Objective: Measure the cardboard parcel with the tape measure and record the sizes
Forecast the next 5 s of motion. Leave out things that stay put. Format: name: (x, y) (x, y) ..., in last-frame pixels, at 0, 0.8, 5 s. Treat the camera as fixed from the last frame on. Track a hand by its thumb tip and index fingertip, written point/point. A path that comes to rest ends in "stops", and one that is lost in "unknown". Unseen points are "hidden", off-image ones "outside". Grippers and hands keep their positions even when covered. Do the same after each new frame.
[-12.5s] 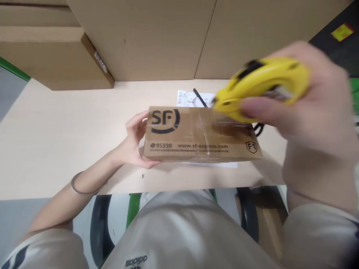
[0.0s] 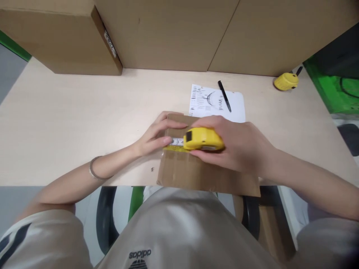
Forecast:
small SF cardboard parcel: (208, 157) (209, 153) (220, 138)
yellow tape measure: (204, 140) (246, 143) hidden
left hand: (171, 144)/(185, 129) (169, 139)/(183, 128) (167, 172)/(164, 127)
right hand: (194, 150)/(188, 130) (235, 156)/(231, 135) unknown

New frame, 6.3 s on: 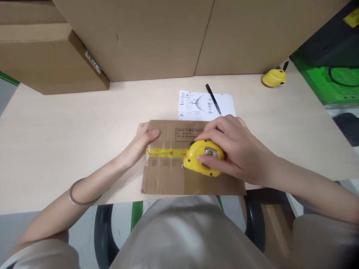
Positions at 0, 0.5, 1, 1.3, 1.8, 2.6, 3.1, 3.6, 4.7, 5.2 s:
small SF cardboard parcel: (198, 154) (193, 157) (193, 158) (195, 161) stops
black pen: (213, 99) (211, 97) (221, 79) (230, 97) (223, 101) (222, 102) (224, 102) (223, 97) (220, 98) (216, 100)
right hand: (197, 155)/(199, 144) (210, 106)/(214, 109) (208, 93)/(207, 106) (195, 104)/(205, 105) (190, 119)/(202, 115) (190, 121)/(203, 117) (193, 120)/(205, 117) (200, 120)/(208, 115) (194, 120)/(204, 117) (188, 121)/(198, 119)

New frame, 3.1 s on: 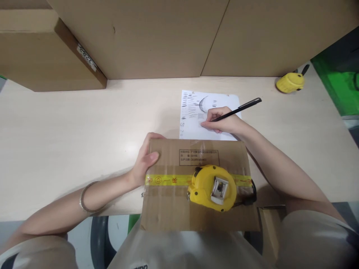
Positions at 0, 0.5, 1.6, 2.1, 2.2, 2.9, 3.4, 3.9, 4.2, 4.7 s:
black pen: (234, 112) (233, 106) (229, 107) (225, 110) (225, 110) (229, 106) (228, 107) (226, 108) (224, 109) (229, 95)
right hand: (197, 128)/(210, 125) (205, 127)/(214, 123) (198, 128)/(209, 125) (192, 129)/(203, 127) (191, 130)/(202, 127) (195, 127)/(207, 124) (198, 128)/(208, 127) (194, 128)/(205, 126) (193, 130)/(204, 128) (202, 122)/(212, 122)

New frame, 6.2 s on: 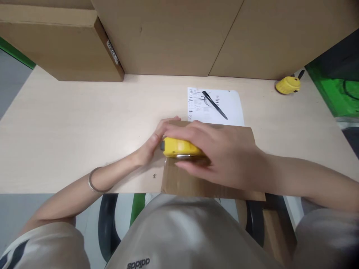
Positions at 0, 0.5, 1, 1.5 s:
yellow tape measure: hidden (293, 155) (256, 156) (212, 159)
left hand: (155, 137)/(179, 128) (173, 148)/(181, 132) (172, 150)/(181, 130) unknown

